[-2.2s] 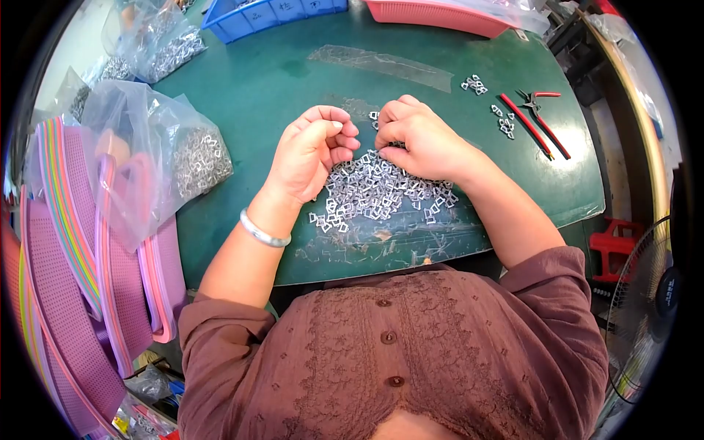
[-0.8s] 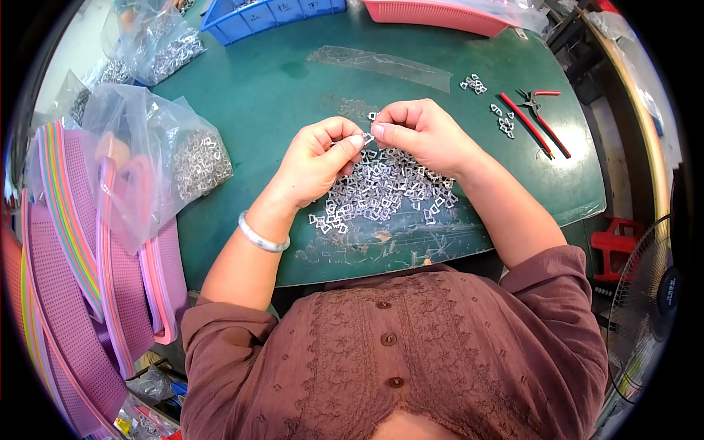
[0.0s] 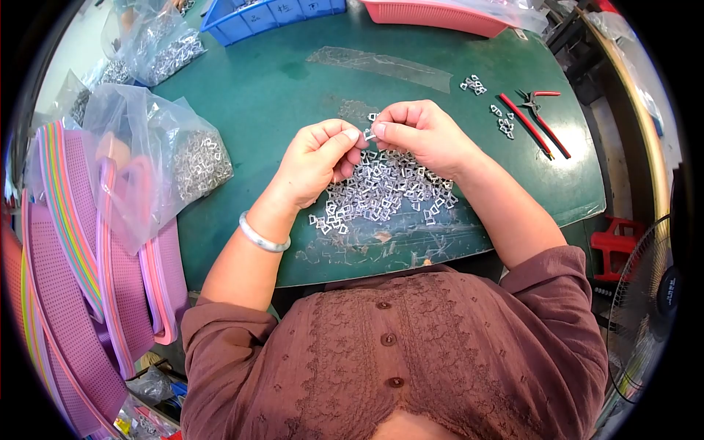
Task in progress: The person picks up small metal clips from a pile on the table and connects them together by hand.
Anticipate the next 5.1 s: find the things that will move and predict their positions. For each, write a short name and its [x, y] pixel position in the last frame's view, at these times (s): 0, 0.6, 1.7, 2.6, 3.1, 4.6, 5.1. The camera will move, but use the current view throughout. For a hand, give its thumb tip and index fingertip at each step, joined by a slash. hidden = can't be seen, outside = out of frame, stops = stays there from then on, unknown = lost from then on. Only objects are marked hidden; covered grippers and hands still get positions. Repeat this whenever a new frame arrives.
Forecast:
left hand: [354, 130]/[363, 145] [354, 129]/[362, 139] [361, 146]/[360, 150] [351, 132]/[352, 135] [353, 135]/[354, 141] stops
right hand: [375, 130]/[372, 136] [374, 135]/[371, 132] [372, 142]/[373, 141] [381, 161]/[376, 156] [382, 160]/[380, 160] [375, 134]/[373, 136] [373, 135]/[370, 133]

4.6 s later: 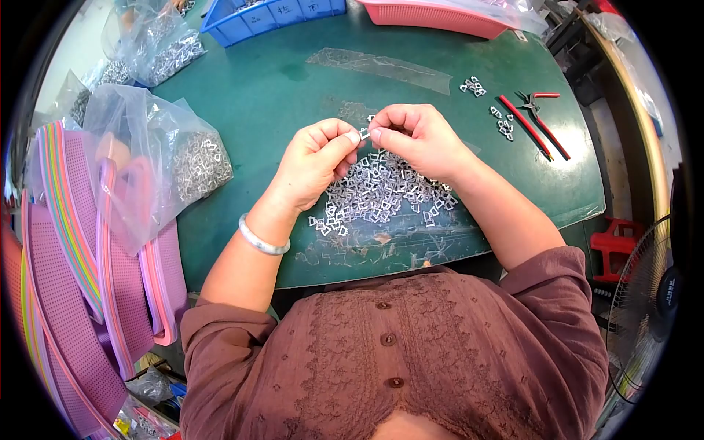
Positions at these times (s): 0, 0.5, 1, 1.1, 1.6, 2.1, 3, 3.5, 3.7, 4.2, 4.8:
small silver metal clip: [364, 134] [362, 135] [353, 132] [345, 133] hidden hidden hidden hidden hidden hidden hidden
small silver metal clip: hidden hidden hidden hidden [371, 147] [364, 132] [367, 137] [336, 130] hidden hidden hidden
small bunch of silver metal clips: hidden hidden hidden [335, 146] [332, 155] [335, 157] [340, 161] [331, 144] [332, 146] [339, 163] [340, 163]
left hand: [356, 132]/[362, 141] [355, 134]/[358, 139] [343, 130]/[348, 130] [336, 128]/[342, 126] [343, 132]/[350, 129] [357, 135]/[366, 137] [352, 131]/[362, 139] [328, 125]/[333, 127] [331, 126]/[339, 124] [355, 134]/[361, 142] [357, 133]/[359, 137]
right hand: [375, 135]/[373, 138] [373, 137]/[370, 135] [382, 135]/[373, 129] [382, 147]/[371, 141] [380, 144]/[379, 137] [374, 132]/[373, 129] [376, 132]/[373, 131] [387, 134]/[380, 128] [391, 136]/[384, 132] [381, 133]/[380, 127] [374, 127]/[371, 132]

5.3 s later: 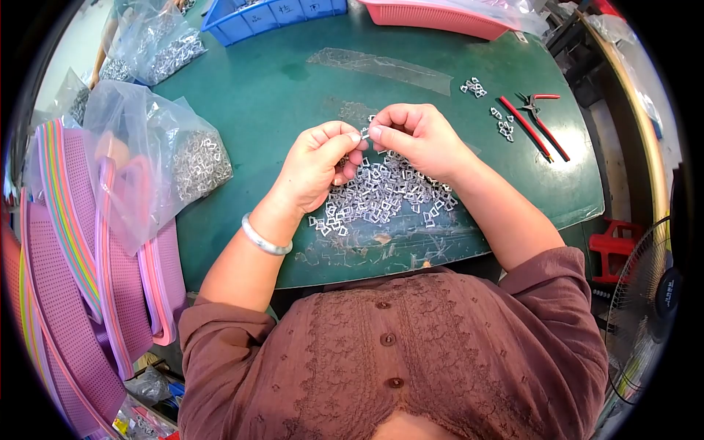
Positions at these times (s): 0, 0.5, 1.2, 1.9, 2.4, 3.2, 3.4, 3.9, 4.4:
small silver metal clip: hidden hidden hidden [371, 137] [369, 130] [347, 132] hidden hidden hidden
small bunch of silver metal clips: [341, 163] [340, 159] [337, 143] hidden hidden [339, 144] [336, 144] [338, 157] [337, 158]
left hand: [355, 134]/[362, 144] [353, 131]/[357, 138] [331, 128]/[340, 125] [364, 136]/[365, 141] [359, 132]/[363, 135] [339, 123]/[346, 125] [336, 125]/[343, 121] [350, 131]/[358, 135] [350, 130]/[356, 137]
right hand: [375, 134]/[371, 136] [374, 139]/[369, 133] [389, 145]/[385, 142] [377, 127]/[377, 132] [376, 126]/[375, 136] [388, 122]/[382, 116] [382, 134]/[376, 126] [381, 132]/[379, 125] [381, 127]/[378, 125]

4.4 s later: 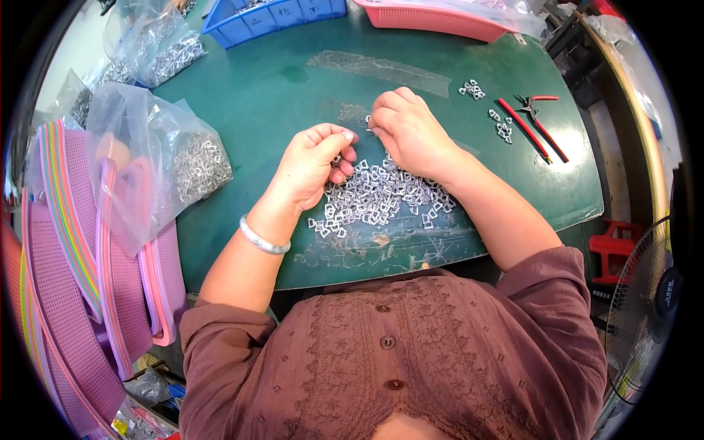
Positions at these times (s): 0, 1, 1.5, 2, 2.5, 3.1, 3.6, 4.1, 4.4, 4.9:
small silver metal clip: hidden [361, 132] [365, 135] [334, 131] hidden hidden hidden hidden hidden hidden
small silver metal clip: hidden hidden hidden hidden [361, 129] [358, 130] [363, 133] [363, 129] [365, 130] [361, 111]
small bunch of silver metal clips: [336, 161] hidden hidden [329, 142] hidden hidden [336, 157] [338, 158] [339, 160] [328, 153]
left hand: [349, 132]/[355, 140] [353, 134]/[357, 138] [356, 136]/[357, 134] [323, 127]/[328, 127] [350, 132]/[357, 131] [349, 129]/[356, 128] [347, 127]/[358, 132] [350, 129]/[358, 141] [352, 133]/[360, 140] [338, 126]/[346, 132]

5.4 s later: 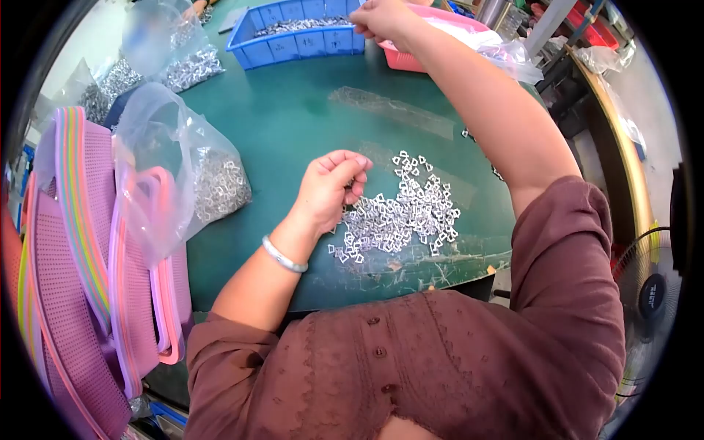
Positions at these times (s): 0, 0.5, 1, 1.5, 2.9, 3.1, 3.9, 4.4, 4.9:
small silver metal clip: hidden hidden hidden [436, 173] [413, 201] hidden hidden hidden hidden
small silver metal clip: hidden hidden hidden hidden hidden hidden hidden [422, 175] [386, 185]
left hand: [361, 159]/[367, 166] [363, 161]/[368, 167] [365, 164]/[370, 169] [371, 168]/[376, 173] [403, 198]/[408, 207] [397, 192]/[403, 200] [389, 185]/[394, 194] [390, 185]/[395, 191] [382, 181]/[385, 188]
right hand: [354, 20]/[357, 28] [403, 163]/[404, 158] [403, 154]/[404, 154] [440, 168]/[437, 173] [423, 202]/[418, 203] [450, 196]/[447, 196] [447, 180]/[450, 176] [429, 174]/[430, 170] [393, 175]/[391, 170]

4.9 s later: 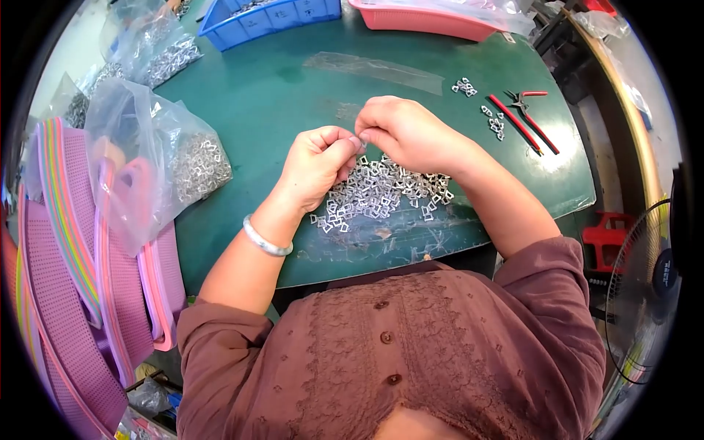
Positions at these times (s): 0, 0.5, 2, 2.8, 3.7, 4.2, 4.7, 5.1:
small silver metal clip: [362, 144] [355, 121] [362, 133] [339, 133] hidden hidden hidden hidden
small bunch of silver metal clips: hidden hidden hidden [333, 146] [340, 167] [338, 162] [335, 157] [332, 153]
left hand: [357, 140]/[361, 147] [350, 129]/[356, 127] [351, 132]/[358, 135] [331, 128]/[340, 123] [355, 136]/[362, 144] [353, 133]/[360, 141] [354, 132]/[359, 135] [347, 132]/[352, 131]
right hand: [369, 132]/[367, 128] [370, 125]/[365, 127] [373, 131]/[369, 131] [375, 148]/[366, 143] [372, 131]/[369, 133] [370, 131]/[369, 134] [372, 136]/[367, 132] [376, 135]/[369, 131]

